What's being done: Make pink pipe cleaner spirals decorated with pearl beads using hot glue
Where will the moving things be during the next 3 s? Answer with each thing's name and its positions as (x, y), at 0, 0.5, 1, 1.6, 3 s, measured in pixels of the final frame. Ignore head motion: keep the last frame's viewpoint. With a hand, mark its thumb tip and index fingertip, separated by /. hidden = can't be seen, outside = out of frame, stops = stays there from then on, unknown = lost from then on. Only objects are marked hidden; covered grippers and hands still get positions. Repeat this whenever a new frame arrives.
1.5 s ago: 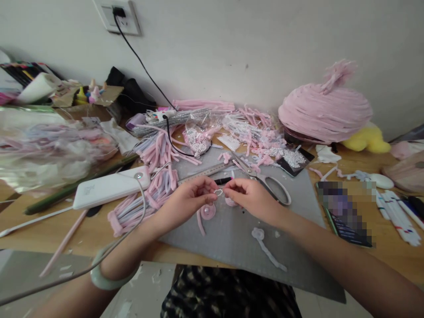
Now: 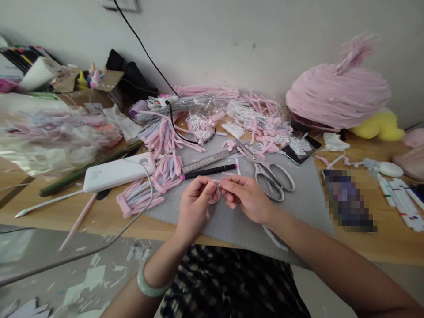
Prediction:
small ring of pearl beads: (218, 184) (217, 184) (219, 185) (219, 183) (234, 166)
left hand: (216, 182)/(216, 188) (215, 181)/(217, 191) (219, 182)/(221, 189) (222, 181)/(220, 188) (238, 161)/(229, 173)
right hand: (221, 182)/(222, 193) (219, 182)/(227, 193) (223, 183)/(224, 191) (222, 181)/(222, 190) (235, 166)/(235, 174)

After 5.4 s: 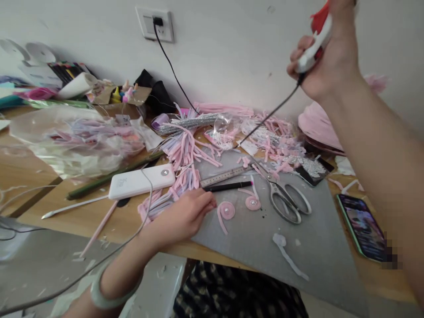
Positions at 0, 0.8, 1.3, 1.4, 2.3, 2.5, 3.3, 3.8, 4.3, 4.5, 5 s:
white hot glue gun: (319, 37) (260, 204) (255, 210) (255, 209) (257, 201) (253, 198) (249, 191) (252, 179) (227, 182) (222, 184) (221, 188)
left hand: (212, 206)/(217, 211) (211, 229)/(216, 235) (211, 228)/(217, 233) (211, 227)/(217, 233) (211, 227)/(218, 232) (211, 227)/(217, 232) (211, 227)/(217, 232) (209, 231)/(215, 237) (211, 236)/(218, 238) stops
right hand: (325, 14)/(301, 40) (264, 202)/(260, 202) (260, 203)/(261, 203) (260, 203)/(260, 203) (261, 198)/(262, 196) (259, 197)/(257, 193) (256, 192)/(259, 190) (260, 187)/(257, 178) (245, 184)/(234, 172) (241, 184)/(231, 174) (240, 183)/(229, 176)

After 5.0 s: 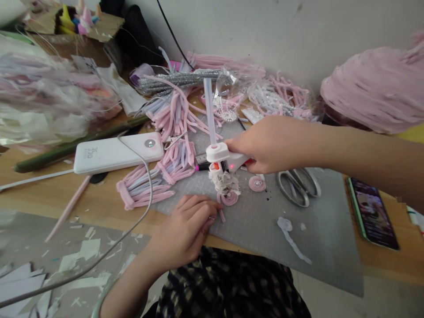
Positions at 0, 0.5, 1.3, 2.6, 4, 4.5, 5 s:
white hot glue gun: (222, 166) (224, 161) (268, 210) (283, 188) (219, 73) (194, 67) (166, 60)
small ring of pearl beads: (211, 217) (211, 217) (211, 217) (212, 216) (215, 201) (215, 202) (210, 199)
left hand: (209, 218)/(219, 221) (209, 219)/(221, 218) (209, 219)/(218, 221) (208, 219)/(216, 224) (218, 201)/(219, 206) (212, 200)/(215, 202) (206, 198)/(211, 202)
right hand: (247, 161)/(234, 151) (246, 158)/(234, 148) (277, 202)/(277, 200) (285, 188)/(286, 187) (225, 64)/(225, 86) unknown

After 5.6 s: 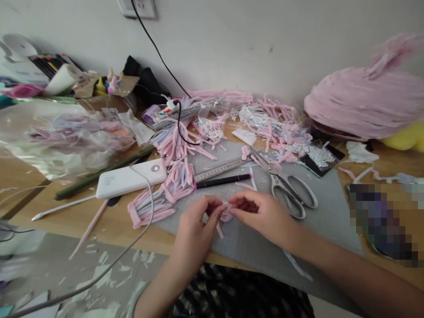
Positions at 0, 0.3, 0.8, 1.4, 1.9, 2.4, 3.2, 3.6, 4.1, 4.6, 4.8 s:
left hand: (222, 206)/(222, 209) (222, 209)/(224, 210) (218, 218)/(219, 209) stops
right hand: (229, 212)/(226, 206) (230, 208)/(228, 212) (229, 209)/(227, 211) (231, 210)/(227, 206) (232, 210)/(226, 210) (233, 213)/(227, 211) (232, 216)/(227, 215) (233, 216)/(228, 215) (232, 216)/(226, 214) (232, 216)/(227, 215) (233, 216)/(228, 217)

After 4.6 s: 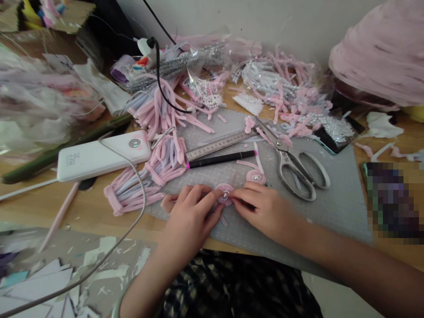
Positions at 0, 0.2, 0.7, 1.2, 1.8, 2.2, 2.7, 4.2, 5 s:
small ring of pearl beads: (225, 194) (225, 194) (225, 195) (242, 196) (244, 195) (242, 194) (243, 198) stops
pink pipe cleaner spiral: (225, 195) (225, 194) (225, 195) (242, 197) (244, 196) (242, 195) (243, 199) stops
left hand: (218, 204)/(223, 193) (220, 203)/(224, 192) (220, 203)/(223, 193) (216, 203)/(212, 187) (229, 201)/(237, 187) (231, 201)/(226, 181) (238, 205)/(235, 179) (315, 154)/(309, 157) (314, 139)/(288, 159)
right hand: (234, 200)/(228, 199) (235, 200)/(229, 201) (235, 200)/(228, 202) (251, 199)/(257, 188) (256, 210)/(246, 205) (261, 206)/(248, 196) (269, 182)/(262, 175) (311, 147)/(298, 145) (343, 148)/(301, 138)

